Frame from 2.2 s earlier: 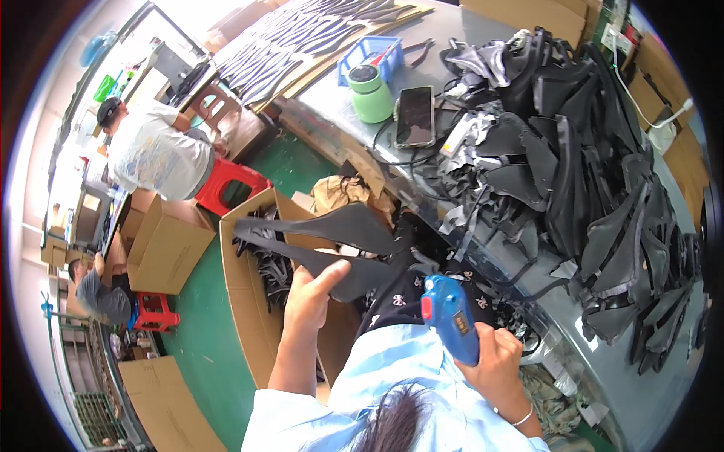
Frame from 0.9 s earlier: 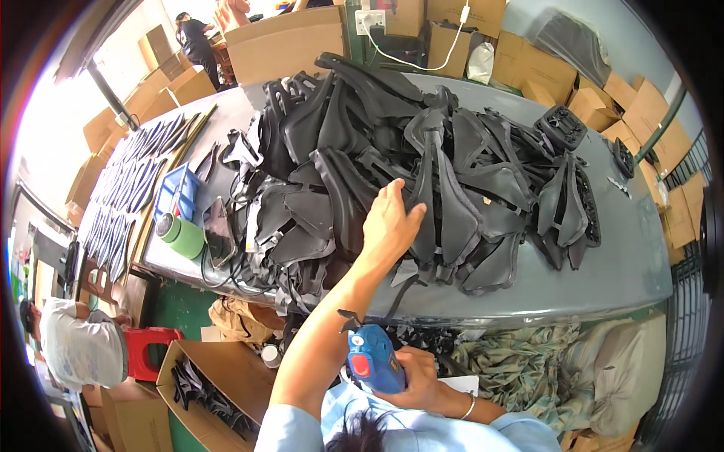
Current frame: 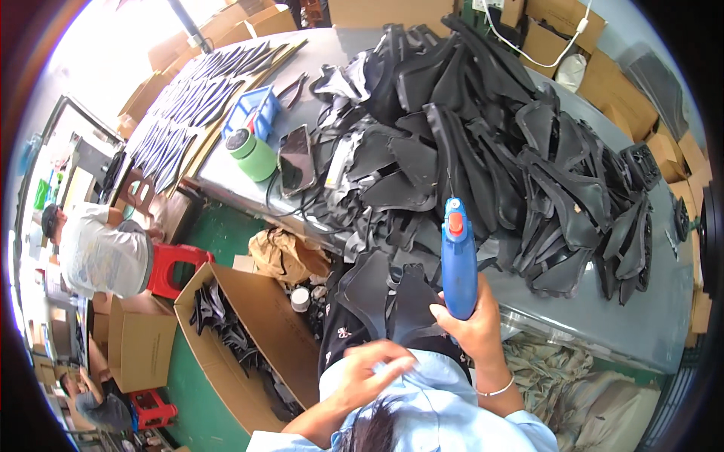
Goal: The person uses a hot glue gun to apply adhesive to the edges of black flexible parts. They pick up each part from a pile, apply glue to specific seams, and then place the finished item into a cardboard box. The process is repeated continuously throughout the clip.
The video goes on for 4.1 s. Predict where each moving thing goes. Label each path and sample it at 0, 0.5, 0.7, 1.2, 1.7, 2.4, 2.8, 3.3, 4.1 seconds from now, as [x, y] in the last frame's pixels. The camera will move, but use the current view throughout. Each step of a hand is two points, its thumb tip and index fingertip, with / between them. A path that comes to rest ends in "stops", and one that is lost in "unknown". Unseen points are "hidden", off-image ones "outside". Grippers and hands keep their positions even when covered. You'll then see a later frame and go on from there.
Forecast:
blue hot tool with red button: [458, 260] [409, 304] [377, 340] [364, 345] [362, 340] [425, 256] [391, 324] [371, 345] [376, 336]
black forked flexible part: [390, 299] [338, 307] [309, 303] [314, 295] [332, 288] [345, 345] [259, 344] [260, 355] [233, 332]
left hand: [401, 355]/[402, 343] [319, 313]/[321, 295] [294, 316]/[291, 296] [306, 325]/[297, 308] [330, 332]/[315, 311] [379, 358]/[398, 344] [267, 336]/[272, 294] [273, 348]/[262, 303] [280, 312]/[281, 279]
right hand: [433, 309]/[456, 288] [401, 350]/[424, 321] [387, 375]/[399, 348] [382, 379]/[387, 349] [380, 375]/[387, 341] [389, 326]/[416, 286] [383, 370]/[406, 333] [374, 383]/[390, 350] [390, 371]/[399, 336]

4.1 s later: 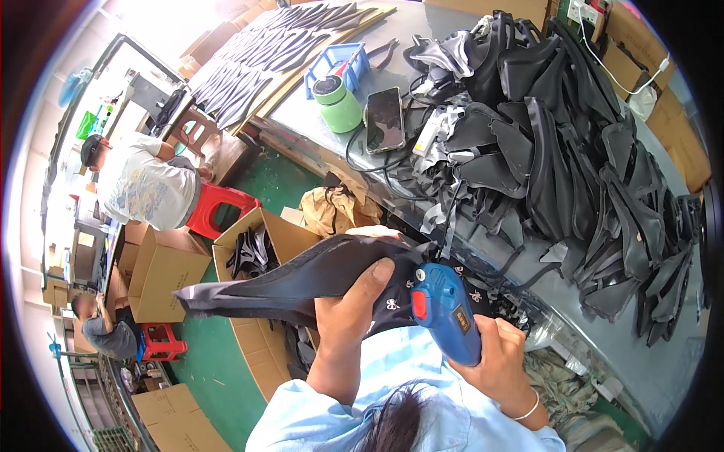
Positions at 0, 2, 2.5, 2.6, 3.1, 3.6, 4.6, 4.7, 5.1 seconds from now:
blue hot tool with red button: [446, 313] [433, 328] [437, 312] [419, 330] [441, 317] [438, 320] [430, 336] [429, 336] [424, 329]
black forked flexible part: [317, 280] [364, 276] [368, 266] [352, 280] [332, 313] [324, 314] [290, 299] [294, 300] [313, 283]
left hand: [373, 268]/[376, 232] [431, 287]/[434, 262] [387, 312]/[429, 256] [338, 268]/[380, 222] [357, 278]/[354, 237] [377, 284]/[382, 253] [379, 307]/[398, 282] [382, 307]/[403, 280] [392, 301]/[409, 262]
right hand: [448, 353]/[471, 318] [432, 381]/[448, 339] [436, 362]/[454, 321] [424, 372]/[440, 332] [443, 360]/[465, 324] [447, 358]/[464, 326] [448, 363]/[460, 338] [447, 363]/[459, 338] [439, 361]/[450, 334]

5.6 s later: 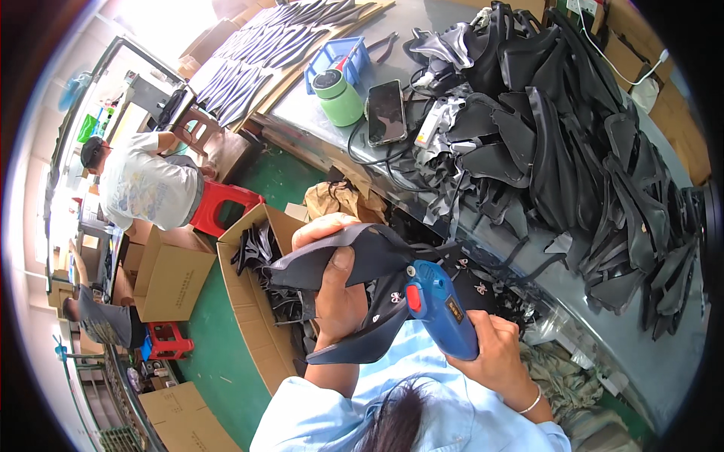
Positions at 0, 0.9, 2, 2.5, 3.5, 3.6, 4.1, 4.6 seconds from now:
blue hot tool with red button: [441, 310] [439, 305] [474, 259] [497, 254] [456, 309] [452, 311] [438, 315] [472, 296]
black forked flexible part: [356, 277] [356, 288] [420, 339] [391, 266] [322, 246] [318, 246] [325, 249] [281, 356]
left hand: [345, 258]/[327, 223] [377, 266]/[365, 231] [443, 346]/[464, 300] [390, 277]/[402, 248] [331, 269]/[348, 235] [334, 268]/[351, 236] [361, 281]/[358, 256] [279, 349]/[284, 346]
right hand: [449, 348]/[465, 318] [445, 345]/[466, 312] [458, 322]/[484, 284] [461, 309]/[496, 279] [460, 348]/[479, 313] [460, 349]/[477, 314] [451, 348]/[466, 318] [466, 336]/[485, 309]

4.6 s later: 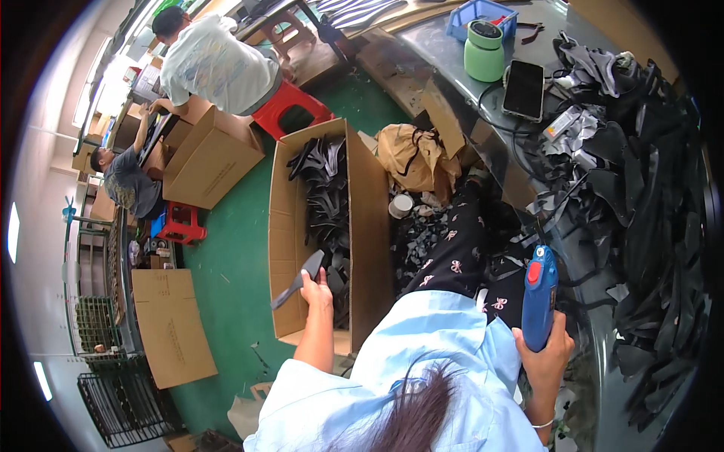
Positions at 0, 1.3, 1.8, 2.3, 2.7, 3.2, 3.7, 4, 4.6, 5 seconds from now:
blue hot tool with red button: [539, 297] [599, 319] [654, 361] [642, 360] [648, 347] [570, 304] [539, 297] [540, 295] [639, 265] [635, 269]
black forked flexible part: hidden [658, 231] [645, 281] [654, 249] [645, 141] [575, 239] [567, 217] [569, 217] [569, 301] [542, 268]
black forked flexible part: hidden hidden [618, 338] [610, 317] [647, 272] stops
left hand: [303, 270]/[308, 268] [664, 221]/[659, 208] [619, 338]/[624, 343] [651, 240]/[642, 220] [617, 114]/[606, 104] [563, 231]/[565, 209] [549, 238]/[546, 218] [545, 249]/[549, 223] [556, 319]/[566, 293] [563, 275]/[579, 258]
right hand: [516, 333]/[544, 315] [565, 327]/[586, 329] [637, 374]/[643, 356] [612, 379]/[632, 355] [622, 348]/[634, 346] [544, 333]/[575, 325] [514, 332]/[546, 319] [513, 329]/[547, 316] [594, 297]/[618, 283] [583, 306]/[607, 289]

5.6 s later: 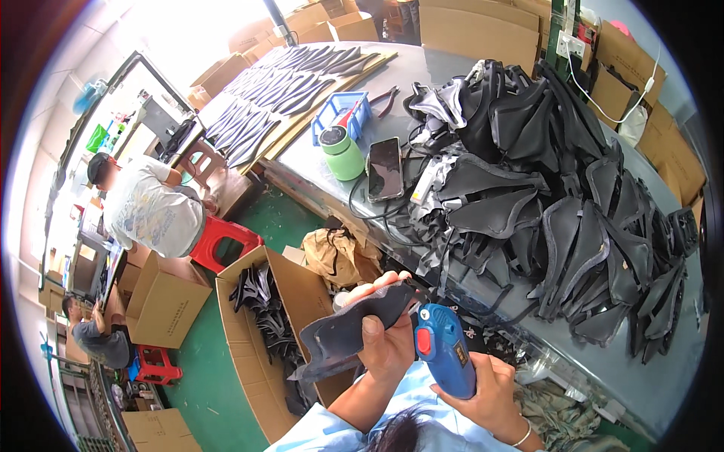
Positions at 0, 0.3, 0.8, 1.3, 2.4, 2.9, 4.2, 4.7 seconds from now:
black forked flexible part: [351, 328] [348, 331] [329, 305] [332, 311] [348, 270] [369, 304] [345, 333] [337, 340]
left hand: [367, 326]/[368, 283] [377, 323]/[379, 281] [392, 300]/[394, 271] [381, 304]/[373, 272] [406, 315]/[416, 289] [426, 320]/[429, 300] [377, 304]/[378, 274] [394, 314]/[397, 291]
right hand: [436, 386]/[466, 355] [439, 388]/[469, 356] [452, 381]/[474, 349] [443, 382]/[466, 351] [432, 393]/[455, 363] [425, 404]/[449, 367] [436, 387]/[462, 353] [438, 390]/[464, 358]

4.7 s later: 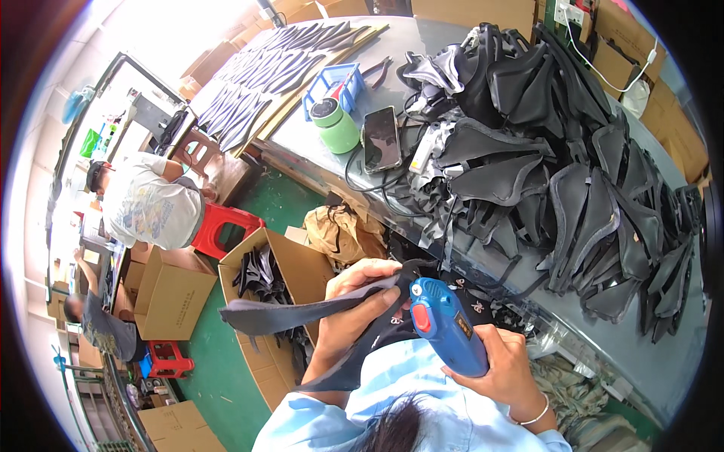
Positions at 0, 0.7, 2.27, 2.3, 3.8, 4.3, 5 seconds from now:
blue hot tool with red button: [447, 327] [441, 339] [430, 331] [430, 331] [492, 264] [457, 304] [439, 330]
black forked flexible part: [334, 322] [282, 285] [343, 311] [343, 311] [407, 352] [360, 271] [320, 279]
left hand: [394, 291]/[397, 266] [385, 308]/[397, 289] [354, 297]/[332, 263] [356, 298]/[333, 264] [431, 351]/[457, 329] [363, 287]/[371, 274] [326, 300]/[323, 287]
right hand: [445, 371]/[472, 336] [457, 367]/[469, 344] [425, 374]/[451, 341] [425, 374]/[452, 340] [466, 326]/[490, 294] [452, 345]/[476, 315] [448, 363]/[462, 335]

